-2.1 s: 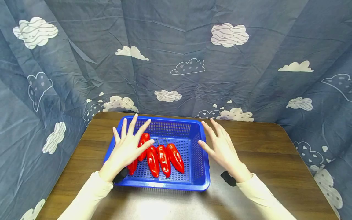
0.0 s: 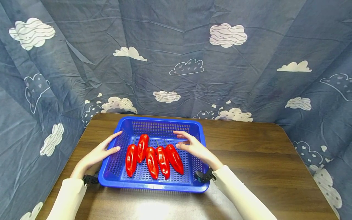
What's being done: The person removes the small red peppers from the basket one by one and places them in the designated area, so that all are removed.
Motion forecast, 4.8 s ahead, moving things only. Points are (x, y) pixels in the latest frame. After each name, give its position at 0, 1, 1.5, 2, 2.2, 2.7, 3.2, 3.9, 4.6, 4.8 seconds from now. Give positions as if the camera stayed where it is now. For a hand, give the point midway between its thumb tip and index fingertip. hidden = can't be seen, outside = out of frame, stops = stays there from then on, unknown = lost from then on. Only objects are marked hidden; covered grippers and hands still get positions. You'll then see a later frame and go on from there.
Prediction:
red pepper: (174, 159) (174, 159) (174, 159) (175, 161) (175, 160) (174, 159) (173, 154) (179, 148) (187, 144) (190, 142)
right hand: (180, 139) (176, 148) (175, 152) (177, 156) (177, 156) (176, 154) (176, 149) (182, 142) (191, 137) (195, 137)

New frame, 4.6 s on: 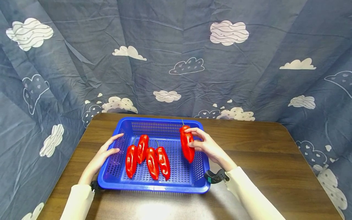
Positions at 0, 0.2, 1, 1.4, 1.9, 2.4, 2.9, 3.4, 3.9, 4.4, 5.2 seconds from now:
red pepper: (187, 144) (191, 143) (206, 143) (213, 146) (219, 149) (220, 153) (221, 156) (220, 157) (218, 157) stops
right hand: (192, 137) (195, 137) (210, 136) (217, 138) (222, 141) (224, 146) (225, 150) (224, 151) (223, 150) (224, 150) (227, 146)

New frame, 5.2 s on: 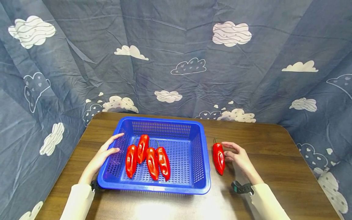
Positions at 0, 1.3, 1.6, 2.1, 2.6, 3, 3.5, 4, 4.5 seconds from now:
right hand: (228, 147) (207, 137) (199, 138) (188, 140) (180, 142) (174, 146) (168, 149) (165, 153) (163, 157)

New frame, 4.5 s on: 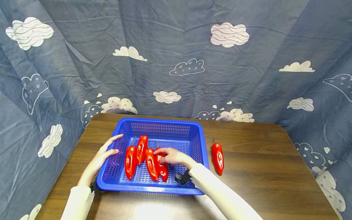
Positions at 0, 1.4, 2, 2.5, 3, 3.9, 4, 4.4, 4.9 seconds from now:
red pepper: (162, 164) (166, 152) (172, 149) (177, 147) (186, 145) (207, 144) (208, 145) (213, 147) (219, 150)
right hand: (163, 158) (168, 145) (174, 141) (179, 139) (188, 137) (210, 136) (211, 137) (217, 139) (223, 141)

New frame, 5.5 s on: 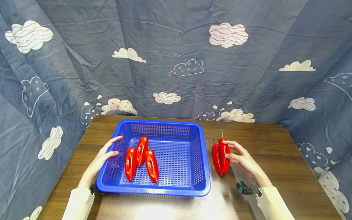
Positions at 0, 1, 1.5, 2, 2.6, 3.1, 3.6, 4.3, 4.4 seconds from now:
right hand: (228, 148) (232, 151) (231, 152) (232, 151) (234, 146) (230, 142) (220, 139) (202, 139) (199, 139)

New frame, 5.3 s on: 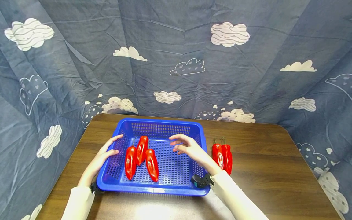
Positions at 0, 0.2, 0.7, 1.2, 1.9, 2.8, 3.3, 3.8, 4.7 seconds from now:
red pepper: (152, 165) (152, 165) (152, 165) (152, 165) (152, 165) (152, 165) (153, 156) (158, 149) (173, 144)
right hand: (178, 143) (174, 144) (165, 146) (160, 150) (155, 155) (155, 158) (156, 149) (162, 142) (176, 137)

